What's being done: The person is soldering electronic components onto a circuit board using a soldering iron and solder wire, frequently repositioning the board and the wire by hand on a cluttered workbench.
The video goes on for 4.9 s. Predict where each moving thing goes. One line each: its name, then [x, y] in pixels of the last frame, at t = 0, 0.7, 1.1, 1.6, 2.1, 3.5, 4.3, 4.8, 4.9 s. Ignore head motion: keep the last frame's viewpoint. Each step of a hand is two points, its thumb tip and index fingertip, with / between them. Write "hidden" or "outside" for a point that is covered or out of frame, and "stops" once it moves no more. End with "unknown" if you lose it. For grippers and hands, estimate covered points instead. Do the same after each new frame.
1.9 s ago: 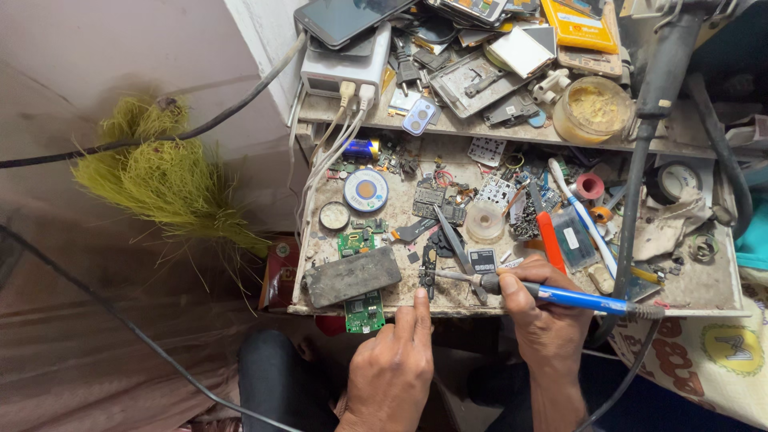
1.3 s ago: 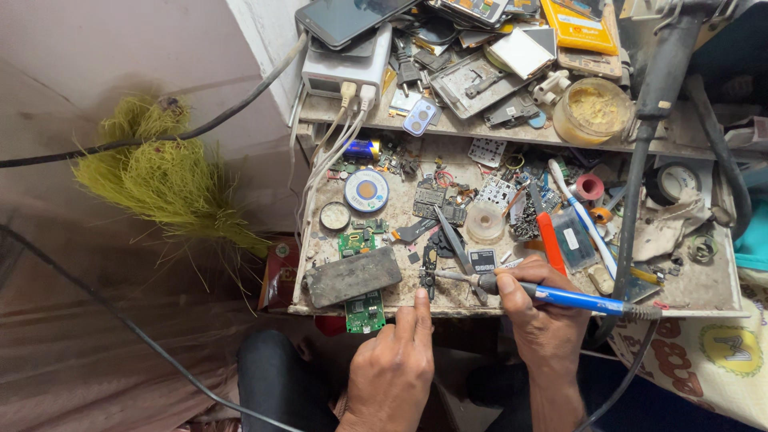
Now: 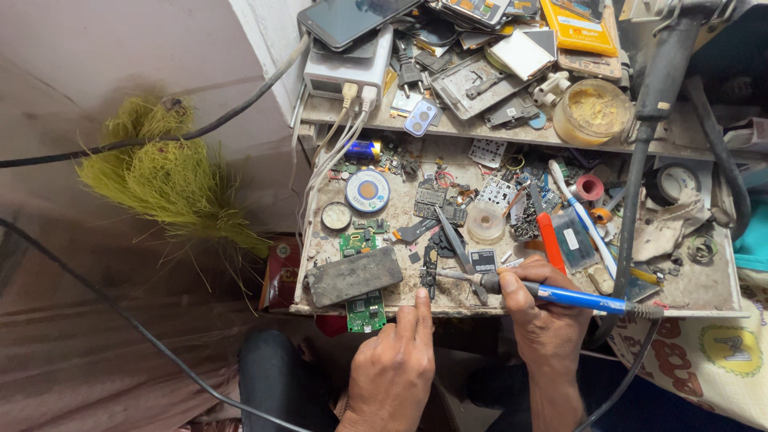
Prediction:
blue soldering iron: [545, 292] [544, 292] [548, 293] [549, 293] [544, 294] [574, 326] [547, 302] stops
right hand: [505, 278]/[506, 276] [506, 277]/[506, 277] [509, 277]/[510, 278] [508, 278]/[509, 281] [503, 278]/[505, 279] [534, 307]/[536, 309] [510, 285]/[511, 286] stops

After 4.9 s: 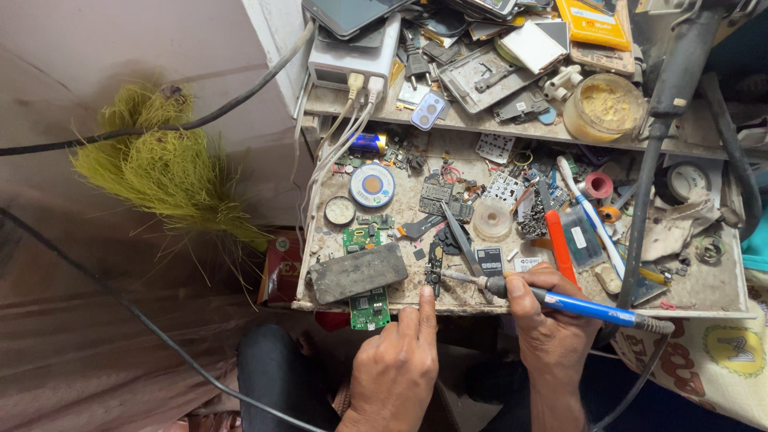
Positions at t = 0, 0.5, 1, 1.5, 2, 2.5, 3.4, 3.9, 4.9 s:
blue soldering iron: [552, 300] [551, 300] [550, 300] [553, 300] [554, 298] [546, 353] [541, 383] [537, 378] [531, 385]
left hand: [413, 335]/[424, 289] [411, 336]/[425, 290] [411, 336]/[424, 289] [414, 339]/[424, 288] [413, 340]/[423, 289] [429, 336]/[424, 289] [432, 338]/[425, 290] [434, 337]/[425, 289] [382, 356]/[374, 347]
right hand: [511, 282]/[512, 283] [510, 282]/[511, 284] [510, 282]/[511, 284] [514, 282]/[515, 283] [514, 280]/[516, 281] [520, 339]/[530, 320] [520, 364]/[528, 340] [516, 358]/[517, 337] [508, 359]/[513, 337]

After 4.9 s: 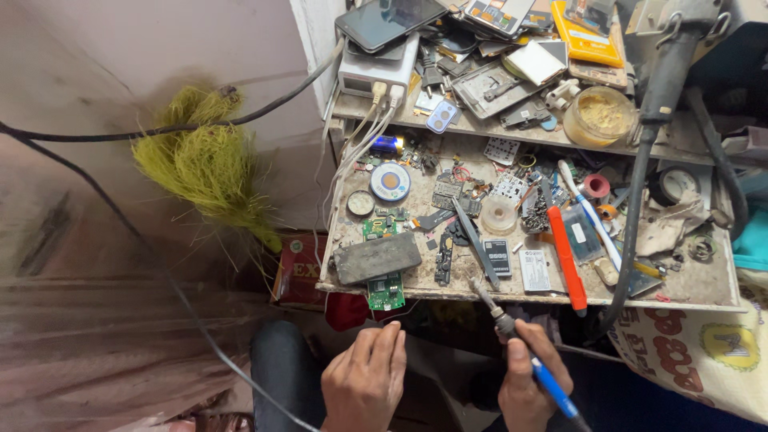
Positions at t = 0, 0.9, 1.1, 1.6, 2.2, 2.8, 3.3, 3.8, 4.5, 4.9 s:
blue soldering iron: [535, 364] [547, 332] [540, 326] [535, 325] [542, 371] [567, 341] [567, 341] [567, 341] [571, 338] [543, 313]
left hand: [399, 332]/[393, 322] [448, 305]/[440, 279] [443, 306]/[440, 277] [430, 318]/[438, 276] stops
right hand: [514, 340]/[518, 321] [526, 307]/[523, 296] [517, 300]/[516, 289] [512, 297]/[511, 288] [519, 356]/[524, 336] [542, 318]/[542, 310] [540, 317]/[539, 309] [541, 315]/[540, 306] [546, 312]/[543, 306] [516, 289]/[515, 282]

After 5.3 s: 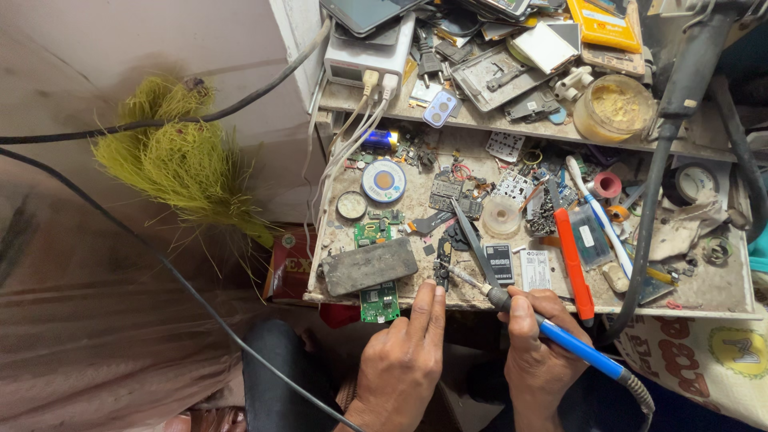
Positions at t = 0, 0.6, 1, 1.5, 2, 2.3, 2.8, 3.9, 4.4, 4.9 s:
blue soldering iron: [545, 326] [545, 327] [549, 330] [541, 328] [546, 331] [540, 328] [554, 334] [543, 404] [464, 308] [480, 320]
left hand: [421, 331]/[435, 287] [420, 330]/[436, 288] [420, 331]/[435, 287] [418, 330]/[434, 287] [418, 331]/[434, 288] [418, 330]/[435, 287] [419, 333]/[435, 288] [414, 338]/[403, 326] [350, 395]/[342, 372] [257, 391]/[248, 375]
right hand: [515, 300]/[512, 294] [513, 302]/[512, 293] [518, 302]/[515, 294] [513, 303]/[510, 293] [516, 304]/[514, 295] [510, 303]/[509, 295] [527, 306]/[524, 297] [501, 378]/[525, 355] [423, 292]/[455, 266] [453, 296]/[473, 284]

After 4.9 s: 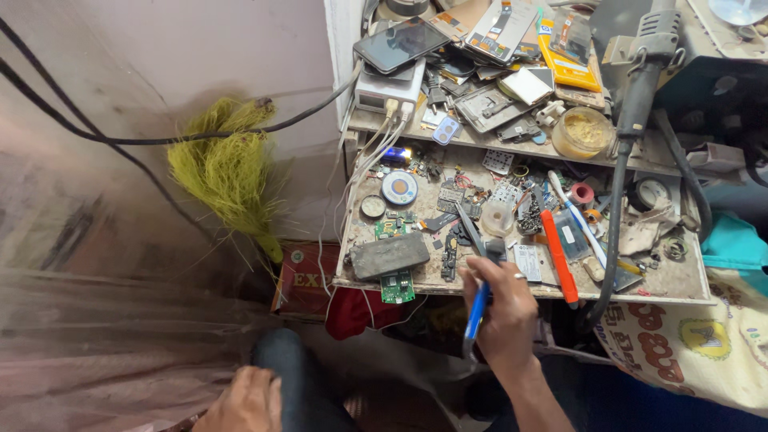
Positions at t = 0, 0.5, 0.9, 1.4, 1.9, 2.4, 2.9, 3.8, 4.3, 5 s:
blue soldering iron: [484, 290] [604, 316] [611, 318] [609, 316] [600, 313] [562, 321] [543, 315] [542, 317] [546, 317] [550, 292]
left hand: [280, 378]/[271, 364] [446, 281]/[441, 279] [448, 271]/[436, 263] [440, 250]/[447, 243] [443, 235]/[456, 227] [432, 269]/[434, 258] [442, 279]/[448, 237] stops
right hand: [460, 273]/[477, 259] [612, 309]/[590, 276] [623, 303]/[591, 282] [622, 309]/[590, 283] [610, 311]/[583, 283] [538, 309]/[539, 290] [515, 298]/[518, 280] [512, 301]/[515, 283] [518, 302]/[521, 284] [525, 275]/[524, 265]

